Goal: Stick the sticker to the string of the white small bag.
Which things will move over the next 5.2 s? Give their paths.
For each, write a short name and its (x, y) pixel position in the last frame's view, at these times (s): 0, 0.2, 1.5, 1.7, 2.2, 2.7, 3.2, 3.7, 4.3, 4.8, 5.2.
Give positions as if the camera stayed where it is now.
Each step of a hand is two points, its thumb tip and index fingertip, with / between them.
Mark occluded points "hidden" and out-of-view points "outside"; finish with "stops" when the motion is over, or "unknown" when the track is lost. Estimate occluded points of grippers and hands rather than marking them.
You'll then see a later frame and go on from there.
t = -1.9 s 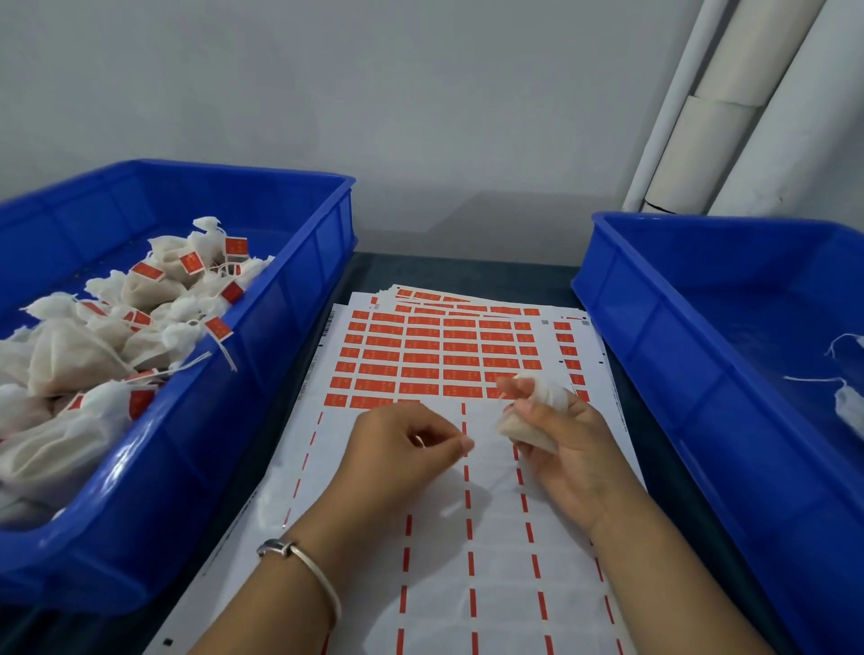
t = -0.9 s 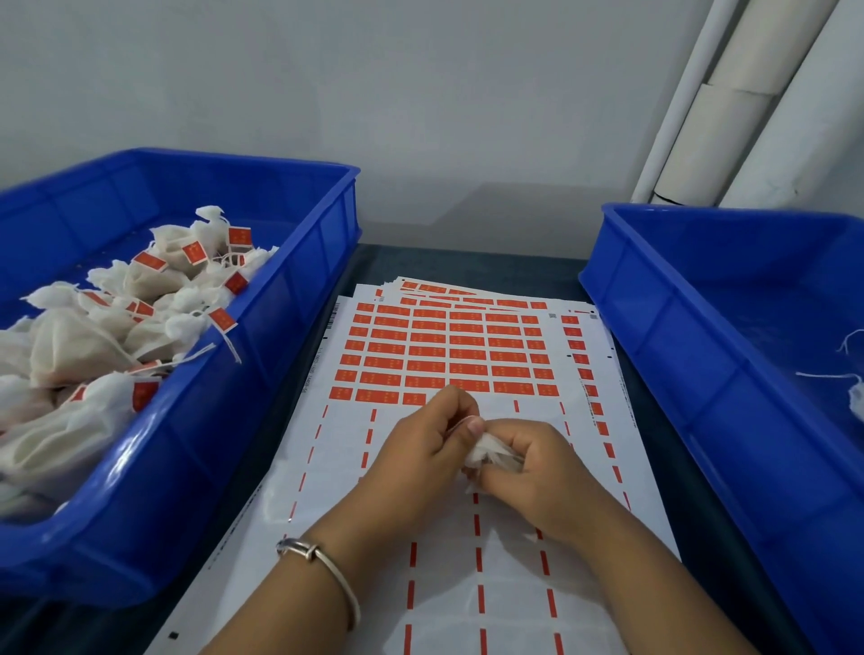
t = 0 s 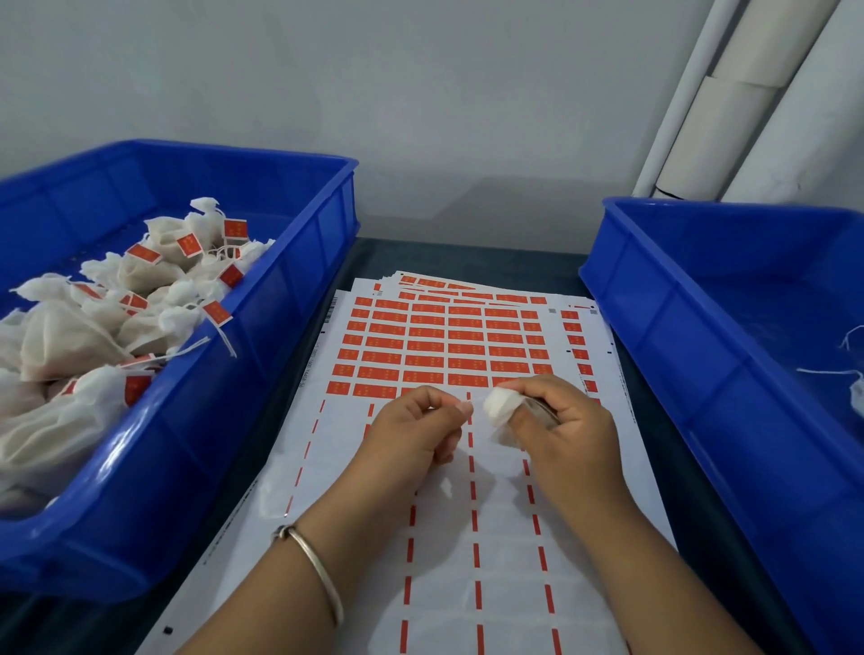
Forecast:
small white drawstring bag: (512, 411) (510, 410) (502, 439) (496, 437) (504, 427) (504, 431) (505, 457) (491, 456) (464, 435) (461, 432) (459, 440)
left hand: (468, 399)/(472, 416) (467, 401)/(459, 403) (491, 416)/(490, 390) (485, 415)/(481, 415) (483, 405)/(471, 396) (458, 400)/(455, 407) (434, 384)/(434, 382) (422, 361)/(423, 349) (410, 343)/(408, 331) (437, 402)/(413, 361) (433, 400)/(415, 364)
right hand: (492, 396)/(501, 390) (492, 393)/(496, 391) (491, 402)/(469, 385) (487, 406)/(466, 398) (500, 395)/(486, 374) (494, 399)/(480, 381) (474, 433)/(460, 396) (490, 391)/(455, 383) (436, 369)/(421, 364) (448, 369)/(435, 362) (442, 375)/(433, 366)

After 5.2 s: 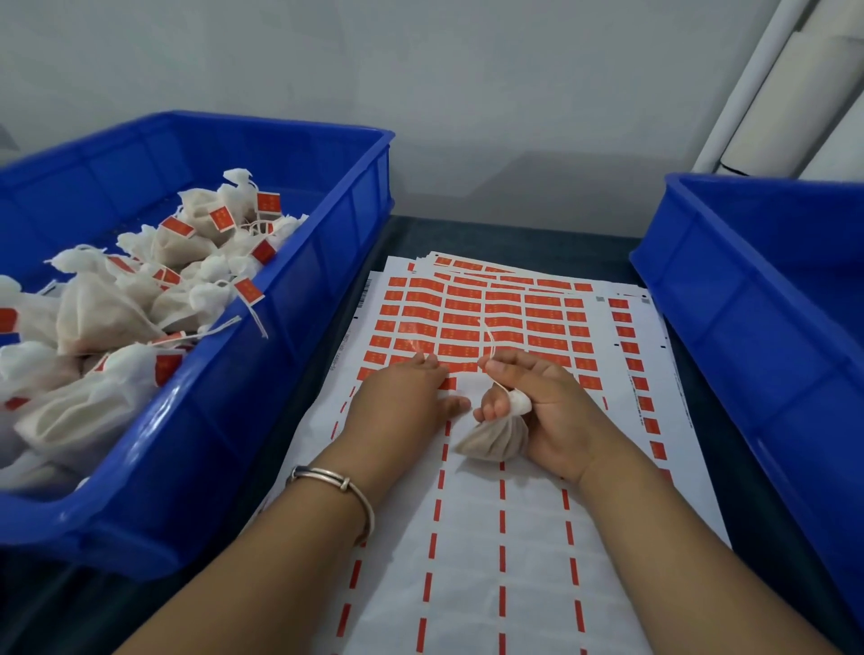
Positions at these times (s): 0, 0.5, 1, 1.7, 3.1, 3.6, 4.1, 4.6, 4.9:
small white drawstring bag: (497, 432) (501, 433) (499, 430) (489, 427) (443, 430) stops
red sticker label: (445, 384) (453, 375) (445, 379) (400, 361) (480, 363) (478, 371) (485, 378) stops
left hand: (468, 388)/(449, 349) (464, 376)/(459, 377) (436, 367)/(438, 365) (412, 340)/(414, 355) (459, 342)/(477, 362) (455, 332)/(472, 358) (480, 363)/(483, 369) (489, 384)/(485, 368) (488, 370)/(485, 365)
right hand: (481, 362)/(471, 353) (482, 362)/(466, 350) (487, 368)/(469, 354) (495, 362)/(481, 354) (506, 346)/(498, 352) (499, 356)/(497, 357) (504, 351)/(501, 352) stops

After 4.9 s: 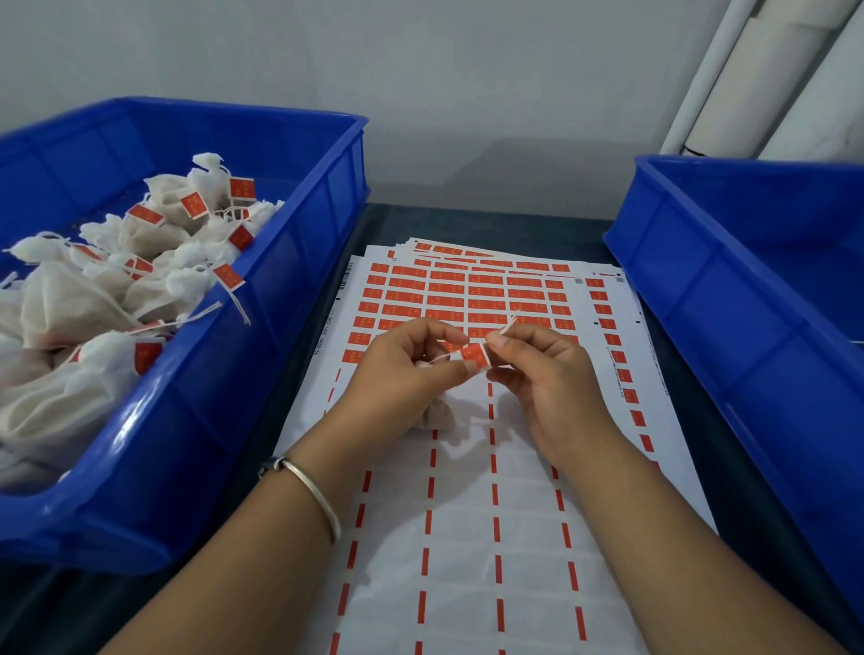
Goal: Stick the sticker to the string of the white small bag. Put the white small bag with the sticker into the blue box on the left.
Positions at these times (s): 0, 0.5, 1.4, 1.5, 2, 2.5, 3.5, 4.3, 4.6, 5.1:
small white drawstring bag: (435, 411) (431, 416) (438, 412) (436, 412) (383, 293) (136, 254) (154, 232) stops
small white drawstring bag: hidden hidden hidden hidden hidden hidden hidden (678, 224) (676, 224) (789, 114)
red sticker label: (475, 355) (471, 358) (470, 353) (468, 352) (371, 208) (121, 119) (193, 202) stops
left hand: (475, 350)/(472, 346) (470, 345)/(475, 359) (471, 350)/(467, 360) (470, 351)/(469, 352) (356, 199)/(363, 205) (76, 91)/(98, 155) (486, 339)/(474, 314) (568, 400)/(519, 339) (562, 402)/(519, 344) (560, 400)/(528, 348)
right hand: (489, 330)/(480, 330) (482, 332)/(475, 333) (471, 346)/(485, 320) (471, 345)/(483, 320) (497, 328)/(473, 322) (475, 345)/(454, 345) (527, 228)/(525, 250) (677, 227)/(675, 239) (667, 240)/(681, 255) (787, 115)/(795, 136)

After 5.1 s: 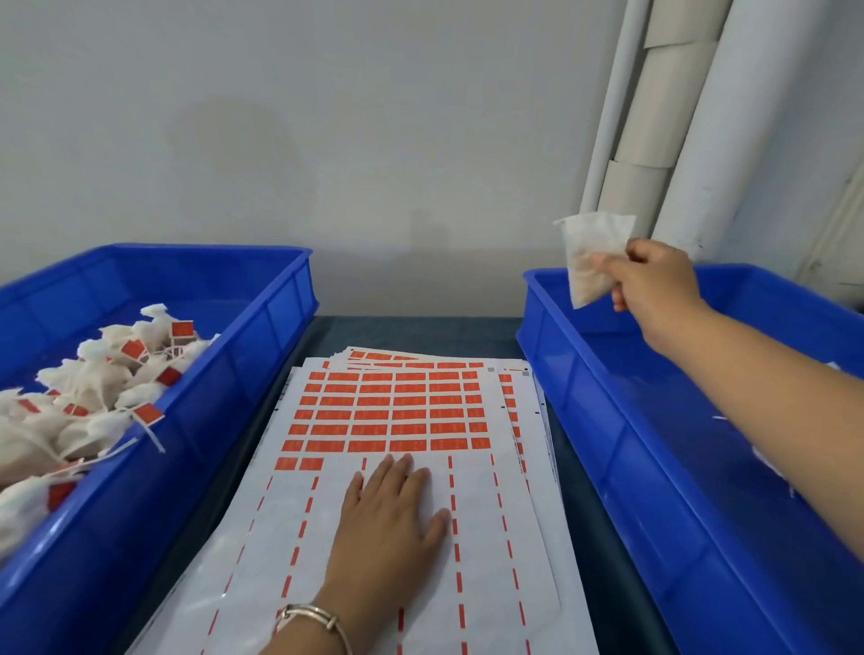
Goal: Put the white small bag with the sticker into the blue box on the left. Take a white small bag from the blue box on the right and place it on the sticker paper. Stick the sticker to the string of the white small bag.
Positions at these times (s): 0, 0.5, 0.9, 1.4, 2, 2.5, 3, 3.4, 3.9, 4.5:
small white drawstring bag: (593, 255) (393, 414) (392, 437) (412, 445) (383, 438) (419, 457) (401, 475) (448, 458) (391, 489) (379, 493)
left hand: (452, 498)/(430, 448) (357, 413)/(331, 359) (371, 442)/(372, 426) (374, 452)/(374, 454) (367, 460)/(374, 450) (338, 442)/(334, 449) (285, 406)/(296, 416) (348, 436)/(346, 448) (392, 488)/(397, 491) (369, 442)/(372, 459)
right hand: (593, 256)/(600, 271) (400, 410)/(398, 426) (398, 439)/(402, 439) (414, 438)/(422, 422) (376, 458)/(374, 434) (405, 444)/(412, 430) (391, 481)/(395, 495) (429, 419)/(415, 416) (373, 483)/(359, 482) (346, 506)/(354, 490)

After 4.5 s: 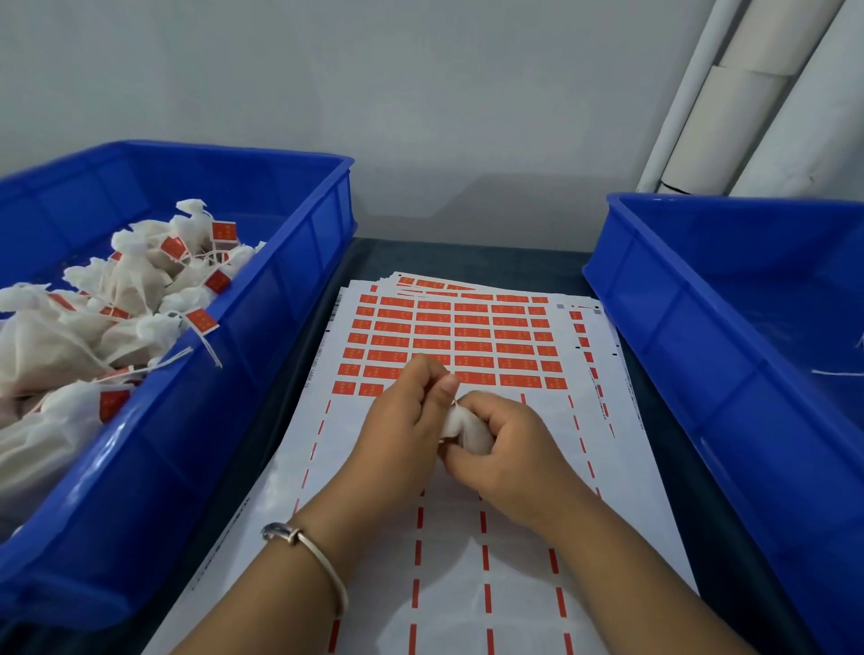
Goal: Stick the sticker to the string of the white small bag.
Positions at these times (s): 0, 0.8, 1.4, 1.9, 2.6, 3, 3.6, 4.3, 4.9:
small white drawstring bag: (467, 428) (493, 397) (487, 446) (492, 431) (483, 451) (437, 429) (450, 439) (444, 442) (445, 444)
left hand: (453, 372)/(459, 391) (477, 402)/(469, 378) (451, 390)/(456, 387) (474, 403)/(480, 380) (411, 365)/(416, 356) (410, 326)/(415, 311) (395, 397)/(370, 356) (399, 390)/(393, 375) (379, 381)/(380, 370)
right hand: (427, 439)/(442, 422) (472, 382)/(473, 376) (453, 399)/(440, 393) (467, 383)/(461, 386) (440, 420)/(431, 396) (421, 350)/(404, 356) (420, 370)/(401, 368) (413, 376)/(394, 378) (413, 380)/(395, 382)

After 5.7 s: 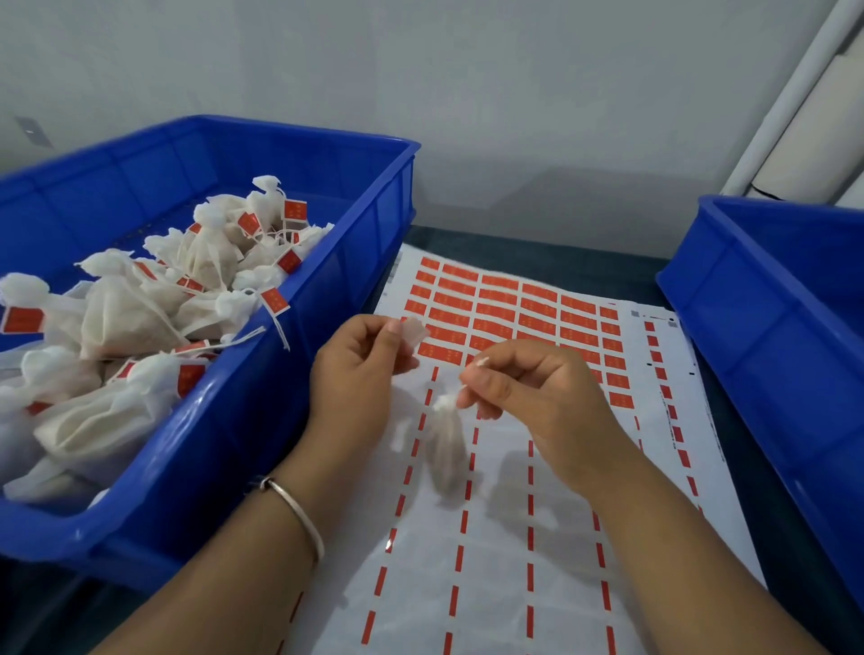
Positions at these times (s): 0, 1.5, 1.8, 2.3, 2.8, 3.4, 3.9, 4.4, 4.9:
small white drawstring bag: (444, 443) (430, 432) (427, 441) (432, 429) (432, 436) (426, 441) (477, 439) (461, 343) outside
red sticker label: (410, 332) (478, 376) (483, 377) (478, 382) (477, 384) (470, 378) (498, 367) (500, 381) hidden
left hand: (389, 318)/(408, 324) (457, 352)/(474, 371) (488, 376)/(481, 373) (490, 388)/(473, 367) (476, 367)/(483, 372) (467, 366)/(470, 372) (482, 391)/(480, 396) (427, 299)/(431, 297) outside
right hand: (472, 370)/(454, 380) (486, 348)/(487, 350) (489, 344)/(484, 356) (489, 346)/(479, 358) (484, 350)/(470, 369) (467, 369)/(469, 378) (498, 357)/(487, 354) (505, 367)/(480, 358) (491, 386)/(460, 395)

